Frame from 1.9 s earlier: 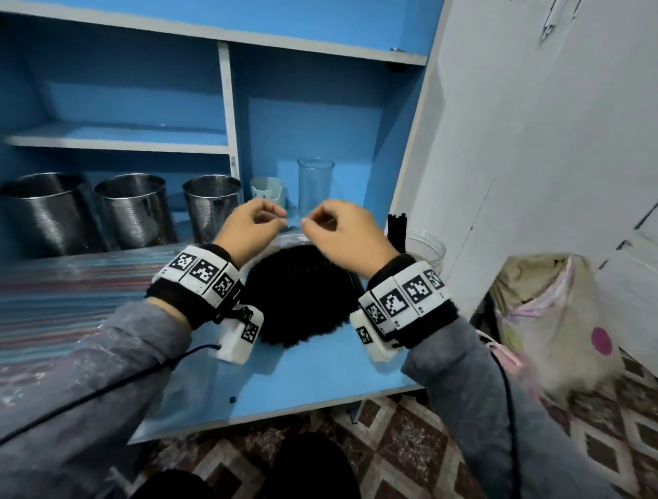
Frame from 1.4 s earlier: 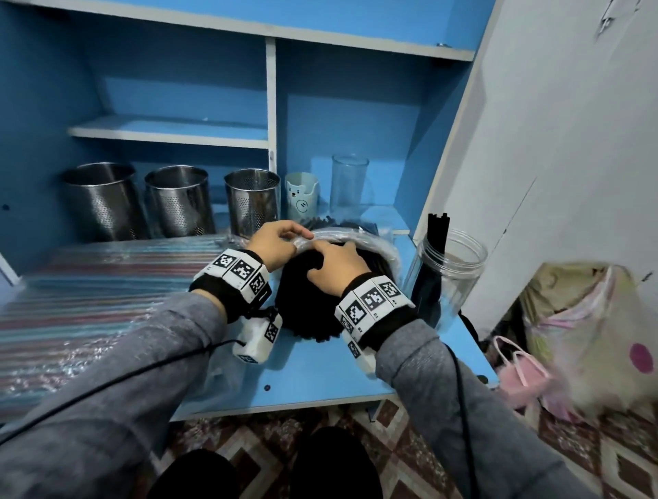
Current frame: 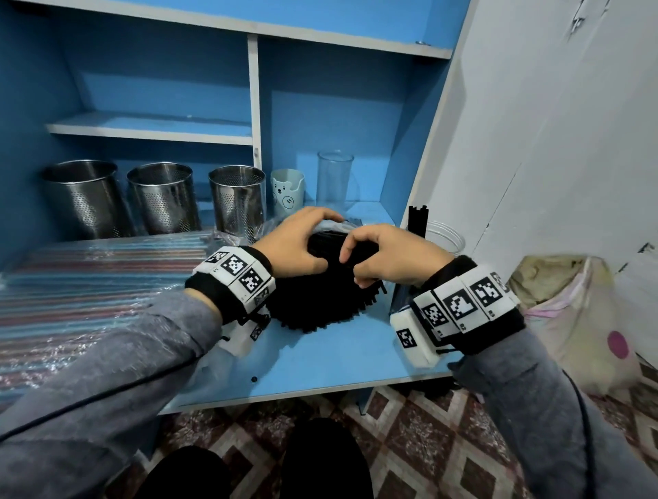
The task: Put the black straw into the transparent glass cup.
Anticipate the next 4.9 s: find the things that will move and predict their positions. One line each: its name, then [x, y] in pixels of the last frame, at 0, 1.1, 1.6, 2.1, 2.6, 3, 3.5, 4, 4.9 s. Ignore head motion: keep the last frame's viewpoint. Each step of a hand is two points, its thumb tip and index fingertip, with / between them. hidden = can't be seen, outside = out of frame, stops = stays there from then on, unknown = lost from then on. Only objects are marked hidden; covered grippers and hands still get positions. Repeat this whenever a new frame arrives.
bunch of black straws: [352, 265] [388, 289] [435, 239] [494, 178] [436, 239] [436, 242] [436, 246] [420, 242] [420, 242]
left hand: [324, 261]/[339, 221] [409, 289]/[399, 300] [446, 268]/[445, 230] [460, 265]/[423, 220] [459, 261]/[434, 221] [453, 263]/[437, 220] [453, 264]/[422, 214] [285, 220]/[294, 211] [269, 245]/[294, 234]
right hand: [358, 273]/[342, 262] [370, 233]/[380, 206] [397, 239]/[400, 233] [470, 158]/[480, 166] [421, 193]/[438, 184] [414, 195]/[424, 191] [423, 190]/[420, 200] [308, 236]/[315, 246] [313, 260]/[301, 252]

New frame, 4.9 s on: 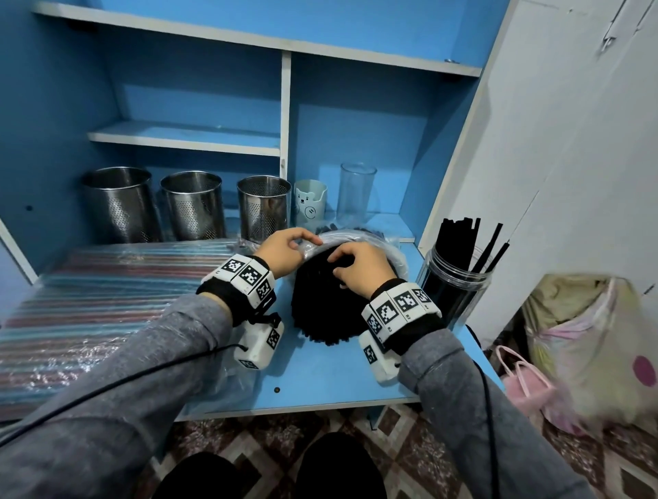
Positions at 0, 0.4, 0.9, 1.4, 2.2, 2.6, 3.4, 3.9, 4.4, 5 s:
bunch of black straws: hidden [355, 274] [390, 279] [426, 286] [462, 266] [546, 187] [470, 250] [460, 261] [453, 286] hidden
left hand: [294, 255]/[319, 245] [306, 252]/[325, 243] [384, 300]/[394, 256] [456, 305]/[438, 309] [493, 312]/[504, 262] [493, 285]/[448, 215] [491, 286]/[470, 240] [489, 286]/[466, 237] [475, 272]/[441, 216] [299, 252]/[315, 250]
right hand: [338, 271]/[326, 263] [358, 275]/[343, 267] [399, 296]/[375, 284] [424, 236]/[416, 209] [441, 270]/[443, 267] [531, 160]/[540, 168] [463, 215]/[480, 168] [463, 218]/[456, 196] [447, 212]/[448, 186] [320, 266]/[331, 277]

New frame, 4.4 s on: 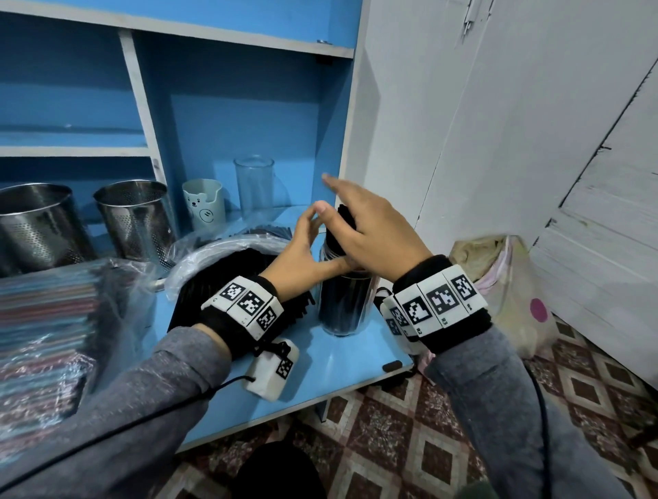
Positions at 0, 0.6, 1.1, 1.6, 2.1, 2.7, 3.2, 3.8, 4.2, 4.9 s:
bunch of black straws: hidden hidden hidden [237, 284] [259, 291] [293, 271] [304, 306] [340, 259] [424, 163] [358, 210]
left hand: [362, 258]/[328, 205] [183, 264]/[202, 259] [188, 265]/[205, 250] [192, 260]/[208, 247] [212, 261]/[222, 229] [319, 288]/[306, 289] [328, 329]/[321, 328] [350, 299]/[352, 277] [381, 270]/[322, 199] [376, 271]/[354, 226]
right hand: [320, 202]/[321, 174] [205, 277]/[224, 287] [215, 296]/[212, 286] [234, 283]/[217, 272] [264, 300]/[242, 287] [275, 241]/[271, 219] [280, 280]/[274, 255] [303, 278]/[321, 267] [389, 153]/[401, 162] [326, 210]/[343, 196]

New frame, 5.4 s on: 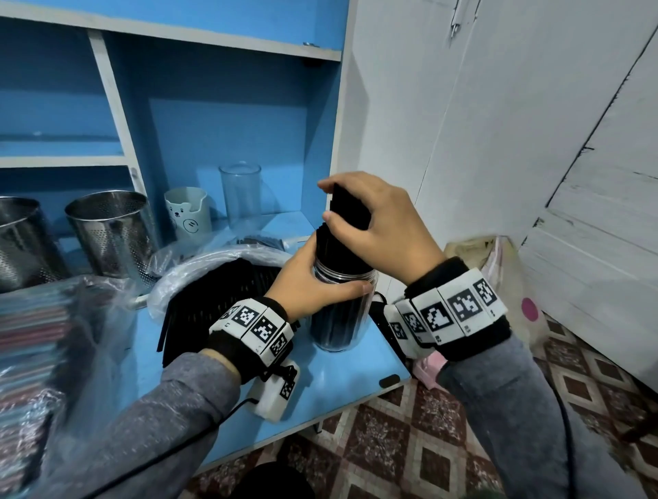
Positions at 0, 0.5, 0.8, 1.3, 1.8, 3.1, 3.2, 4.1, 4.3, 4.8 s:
bunch of black straws: [344, 247] [341, 267] [339, 285] hidden hidden hidden hidden hidden hidden hidden
bunch of black straws: hidden hidden hidden hidden hidden [244, 301] [248, 304] [293, 323] [294, 324] [323, 292]
left hand: [371, 285]/[347, 235] [368, 283]/[341, 239] [344, 269]/[317, 221] [184, 279]/[194, 268] [185, 277]/[193, 261] [182, 286]/[198, 263] [192, 290]/[199, 256] [327, 328]/[312, 324] [327, 337]/[316, 347] [345, 347]/[350, 330]
right hand: [329, 212]/[320, 184] [326, 237]/[325, 197] [319, 220]/[328, 188] [207, 289]/[216, 289] [225, 299]/[214, 290] [243, 303]/[229, 293] [249, 309]/[234, 300] [275, 284]/[265, 267] [270, 293]/[265, 269] [277, 327]/[276, 315]

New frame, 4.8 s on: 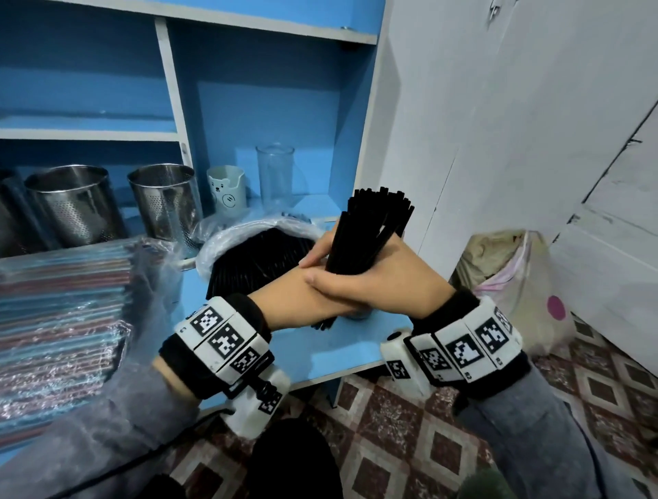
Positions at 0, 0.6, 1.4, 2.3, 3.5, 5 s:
bunch of black straws: [352, 252] [448, 156] [387, 191] [373, 234] hidden hidden
left hand: [369, 303]/[374, 289] [400, 253]/[353, 174] [399, 254]/[376, 214] [386, 260]/[360, 214] [226, 252]/[243, 241] [229, 243]/[246, 229]
right hand: [311, 277]/[311, 267] [412, 155]/[416, 166] [352, 198]/[373, 196] [371, 190]/[366, 181] [240, 268]/[252, 258] [248, 285]/[253, 274]

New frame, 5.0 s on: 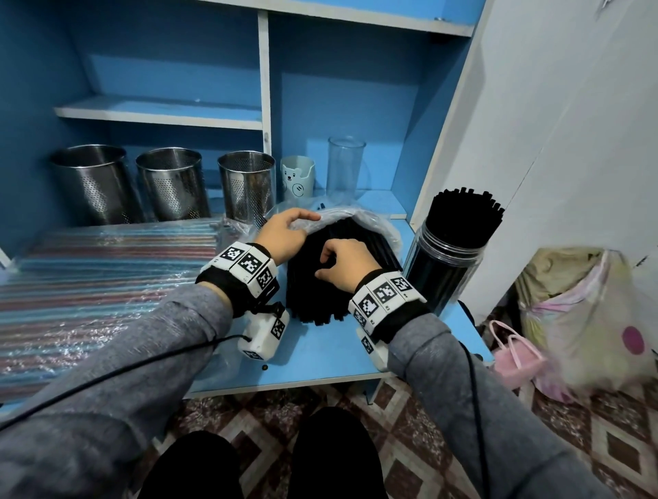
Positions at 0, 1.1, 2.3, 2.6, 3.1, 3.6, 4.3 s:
bunch of black straws: hidden [345, 257] [429, 252] [402, 275] [397, 251] [467, 221] [564, 163]
left hand: [304, 231]/[321, 218] [312, 241]/[318, 217] [449, 267]/[429, 286] [425, 292]/[418, 293] [420, 267]/[412, 285] [471, 276]/[481, 227] [475, 270]/[454, 216]
right hand: [317, 273]/[322, 263] [345, 265]/[336, 253] [436, 162]/[423, 165] [393, 205]/[395, 239] [388, 239]/[410, 182] [425, 217]/[431, 222] [518, 152]/[521, 174]

